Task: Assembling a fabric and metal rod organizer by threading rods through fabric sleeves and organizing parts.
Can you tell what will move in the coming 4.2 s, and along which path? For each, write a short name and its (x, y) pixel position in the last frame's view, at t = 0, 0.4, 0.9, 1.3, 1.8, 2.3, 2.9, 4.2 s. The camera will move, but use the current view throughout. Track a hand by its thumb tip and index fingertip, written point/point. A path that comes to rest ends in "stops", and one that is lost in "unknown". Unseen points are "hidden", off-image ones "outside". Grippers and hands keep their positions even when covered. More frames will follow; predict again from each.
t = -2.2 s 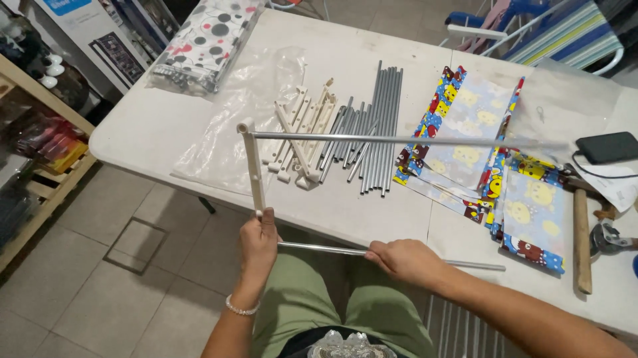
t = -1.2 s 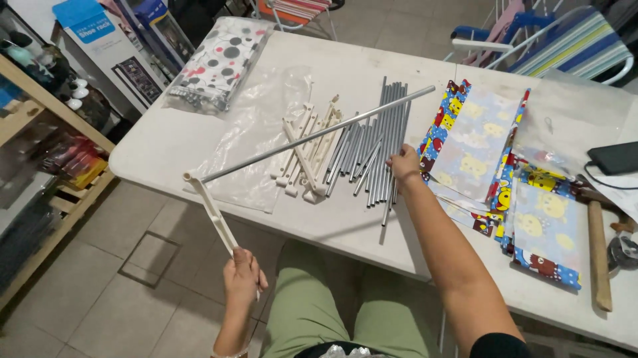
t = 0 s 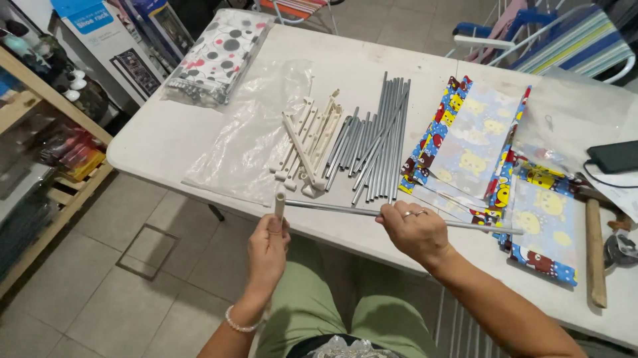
white plastic connector bar: (279, 214) (261, 274) (289, 252) (280, 278) (279, 265) (210, 216) (332, 140) (308, 142)
long metal rod: (399, 216) (370, 300) (430, 232) (419, 243) (373, 302) (413, 239) (445, 230) hidden
left hand: (273, 217)/(289, 230) (263, 280)/(271, 267) (283, 228)/(296, 249) (290, 222)/(301, 240) (319, 287)/(315, 285) (224, 199)/(219, 206) (336, 183)/(331, 188) (384, 221)/(387, 207)
right hand: (383, 216)/(390, 215) (377, 294)/(392, 316) (392, 235)/(415, 236) (379, 248)/(390, 245) (374, 287)/(378, 319) (419, 249)/(418, 260) (455, 255)/(449, 240) (463, 172)/(472, 162)

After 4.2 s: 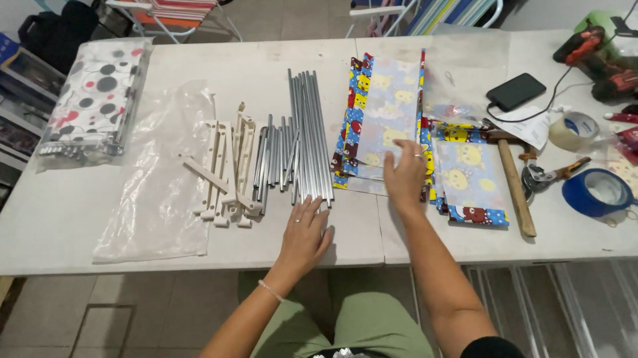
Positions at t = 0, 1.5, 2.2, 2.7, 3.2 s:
stack of large cartoon-print fabric sleeves: (384, 124) (384, 211) (430, 139) (424, 145) (379, 211)
left hand: (330, 228)/(329, 212) (366, 204)/(361, 181) (375, 152)/(371, 137) (360, 203)/(358, 191) (352, 238)/(348, 232)
right hand: (388, 154)/(394, 141) (426, 197)/(423, 199) (458, 148)/(468, 141) (432, 179)/(449, 175) (481, 208)/(510, 206)

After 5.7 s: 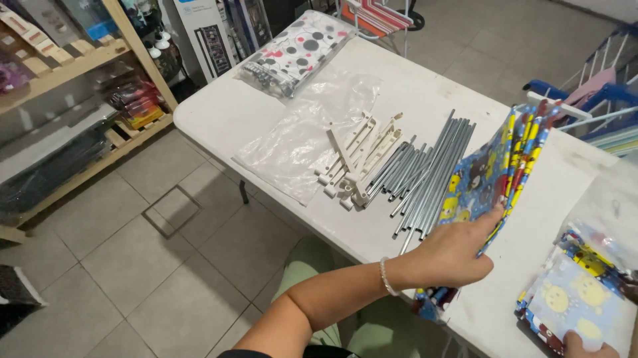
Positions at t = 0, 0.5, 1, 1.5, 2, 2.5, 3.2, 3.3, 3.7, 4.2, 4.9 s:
stack of large cartoon-print fabric sleeves: (483, 199) (485, 251) (518, 261) (532, 243) (532, 243) (532, 243) (532, 243) (532, 243) (532, 243) (532, 243) (491, 257)
bunch of small cartoon-print fabric sleeves: hidden (596, 299) outside (542, 264) outside (606, 312) outside outside (558, 297) (538, 295) (492, 276)
left hand: (484, 266)/(502, 211) (505, 316)/(515, 282) (440, 268)/(433, 240) (439, 265)/(426, 253) (477, 278)/(461, 243) (463, 352)/(459, 349) (534, 311)/(512, 283) (538, 308)/(514, 275) (467, 287)/(465, 271) (459, 277)/(455, 246) (457, 273)/(440, 245)

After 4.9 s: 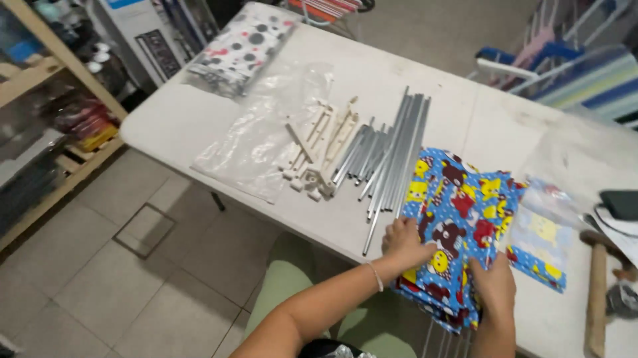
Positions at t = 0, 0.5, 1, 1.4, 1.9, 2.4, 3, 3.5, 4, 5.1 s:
stack of large cartoon-print fabric sleeves: (459, 229) (493, 222) (479, 230) (469, 238) (476, 241) (462, 237) (455, 234) (458, 237) (506, 214) (458, 235)
bunch of small cartoon-print fabric sleeves: (451, 249) (470, 242) (446, 241) (449, 253) (452, 250) (448, 249) hidden hidden hidden hidden
small cartoon-print fabric sleeve: (540, 237) (540, 237) (540, 237) (540, 237) (558, 241) (583, 310) (456, 242) (460, 246) (501, 235) (463, 248)
left hand: (435, 248)/(417, 223) (452, 254)/(410, 202) (445, 248)/(439, 234) (417, 240)/(399, 215) (423, 247)/(403, 208) (415, 225)/(407, 224) (412, 228)/(407, 221) (436, 234)/(412, 230) (453, 224)/(442, 206) (438, 245)/(425, 243)
right hand: (472, 258)/(487, 256) (508, 259)/(530, 255) (473, 253)/(491, 237) (511, 257)/(515, 248) (548, 272)/(545, 269) (630, 263)/(600, 262) (468, 206)/(489, 198) (481, 249)/(501, 259) (515, 244)/(531, 248) (511, 261)/(504, 263)

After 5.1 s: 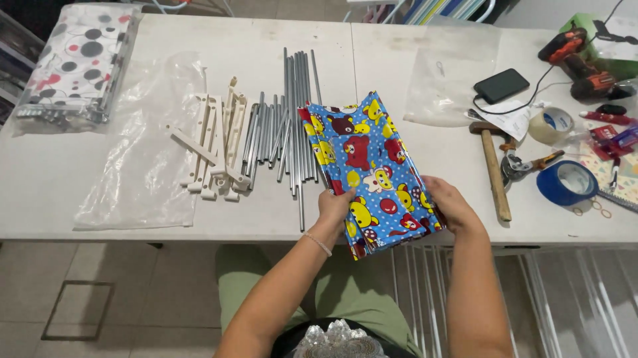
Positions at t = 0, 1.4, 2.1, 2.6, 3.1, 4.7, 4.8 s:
stack of large cartoon-print fabric sleeves: (371, 174) (366, 199) (385, 184) stops
small cartoon-print fabric sleeve: (379, 184) (388, 191) (383, 168) stops
long clear plastic bag: (145, 144) (145, 144) (145, 144) (143, 150) (139, 159) (148, 105) (89, 127)
left hand: (361, 189)/(352, 192) (310, 229)/(302, 214) (245, 229)/(245, 228) (159, 205)/(161, 219) (144, 171)/(154, 167) outside (264, 110)/(260, 118)
right hand: (420, 176)/(419, 179) (433, 183)/(435, 159) (389, 132)/(395, 106) (384, 190)/(389, 171) (363, 208)/(365, 188) (352, 234)/(347, 222) (357, 235)/(351, 214)

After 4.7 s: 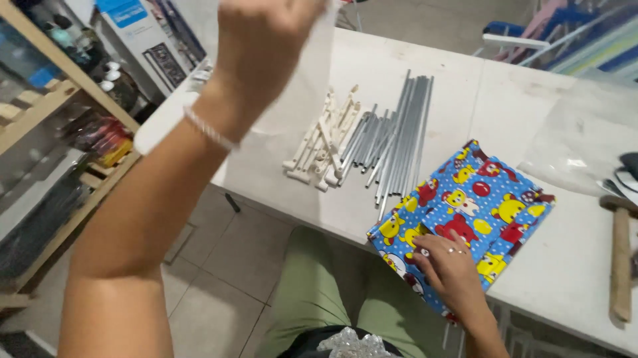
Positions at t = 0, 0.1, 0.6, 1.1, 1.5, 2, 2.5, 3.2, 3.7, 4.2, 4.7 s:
long clear plastic bag: (289, 89) (251, 94) (323, 225) (325, 265) (324, 266) (320, 260) (303, 257) (309, 267) (275, 203) (457, 109) (469, 134)
left hand: outside (393, 111)/(386, 117) (346, 266)/(341, 261) (374, 316)/(377, 306) (379, 306)/(369, 304) (364, 273)/(361, 274) (359, 290)/(379, 285) (304, 276)/(314, 271) (339, 236)/(356, 218) (478, 132)/(509, 100) (531, 150)/(522, 136)
right hand: (416, 256)/(415, 243) (424, 256)/(424, 235) (429, 267)/(427, 261) (425, 260)/(423, 253) (421, 264)/(437, 241) (418, 267)/(442, 237) (383, 287)/(379, 273) (389, 261)/(389, 255) (455, 238)/(455, 233) (567, 206)/(589, 190) (561, 219)/(574, 210)

